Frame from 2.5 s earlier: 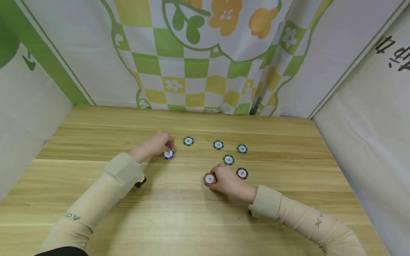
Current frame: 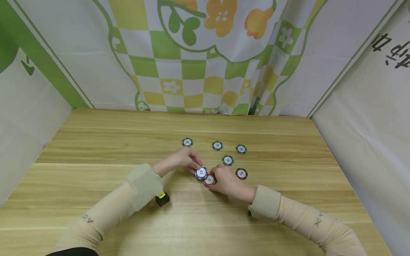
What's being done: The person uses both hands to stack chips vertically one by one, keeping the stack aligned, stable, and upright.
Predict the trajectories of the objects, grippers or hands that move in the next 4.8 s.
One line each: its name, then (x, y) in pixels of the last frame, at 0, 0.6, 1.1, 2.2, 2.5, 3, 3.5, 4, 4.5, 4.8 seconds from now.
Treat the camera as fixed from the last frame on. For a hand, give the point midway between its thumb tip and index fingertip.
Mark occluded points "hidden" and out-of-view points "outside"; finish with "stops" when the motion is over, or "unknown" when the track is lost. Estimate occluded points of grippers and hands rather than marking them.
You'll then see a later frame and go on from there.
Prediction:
blue poker chip: (201, 173) (205, 176) (207, 178) stops
left hand: (195, 167) (198, 170) (201, 173) (201, 170) (198, 160) (193, 148) (189, 142) (185, 144) stops

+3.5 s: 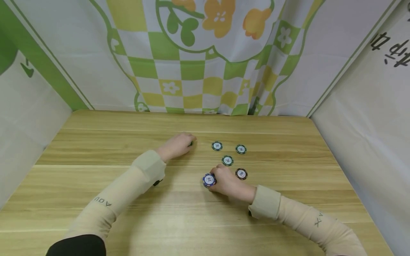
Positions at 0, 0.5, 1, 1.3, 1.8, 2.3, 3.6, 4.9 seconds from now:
green poker chip: (191, 143) (189, 144) (189, 144) (188, 145) (187, 147) (191, 155) (201, 171) (209, 179)
left hand: (189, 142) (184, 144) (185, 143) (185, 141) (185, 143) (189, 151) (197, 165) (202, 174)

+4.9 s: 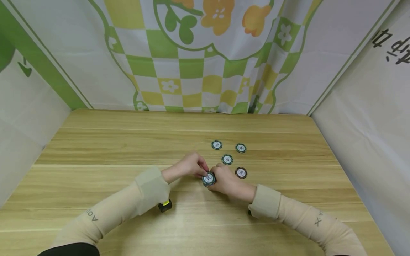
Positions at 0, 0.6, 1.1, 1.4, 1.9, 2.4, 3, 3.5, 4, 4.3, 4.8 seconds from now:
left hand: (202, 173) (202, 173) (198, 176) (198, 180) stops
right hand: (204, 181) (204, 181) (204, 181) (204, 181) (210, 183) (219, 174) (230, 172) (232, 172) (231, 171) (234, 169) (233, 168)

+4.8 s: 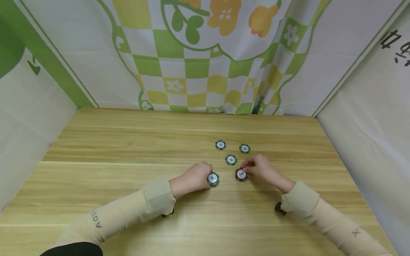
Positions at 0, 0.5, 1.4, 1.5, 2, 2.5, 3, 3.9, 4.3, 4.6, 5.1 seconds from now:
black poker chip: (241, 174) (232, 176) (218, 174) (217, 175) (216, 177) stops
right hand: (236, 168) (230, 170) (218, 171) (217, 171) (215, 172) (213, 173) (212, 174) (216, 167) (219, 162) (221, 160) (224, 160)

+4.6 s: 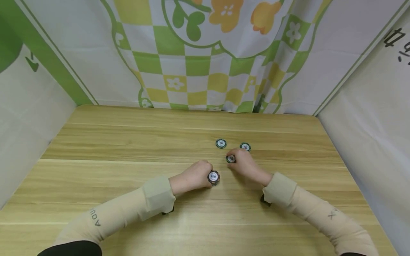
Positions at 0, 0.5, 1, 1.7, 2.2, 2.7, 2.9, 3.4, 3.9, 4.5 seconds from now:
green poker chip: (231, 159) (232, 159) (233, 161) (232, 167) (226, 171) (220, 174) (218, 174) (215, 176) stops
right hand: (222, 159) (224, 158) (224, 160) (226, 161) (222, 165) (216, 168) (215, 169) (213, 171) stops

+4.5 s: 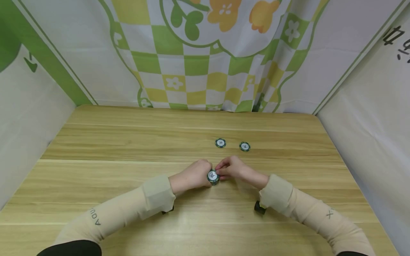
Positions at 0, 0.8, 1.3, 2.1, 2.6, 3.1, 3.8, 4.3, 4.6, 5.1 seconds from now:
green poker chip: (220, 143) (220, 143) (220, 143) (220, 143) (220, 144) (223, 149) (227, 156) (224, 164) (222, 168) (219, 170)
right hand: (211, 171) (210, 158) (210, 148) (213, 142) (213, 143) (215, 148) (220, 150) (218, 158) (216, 162) (214, 165)

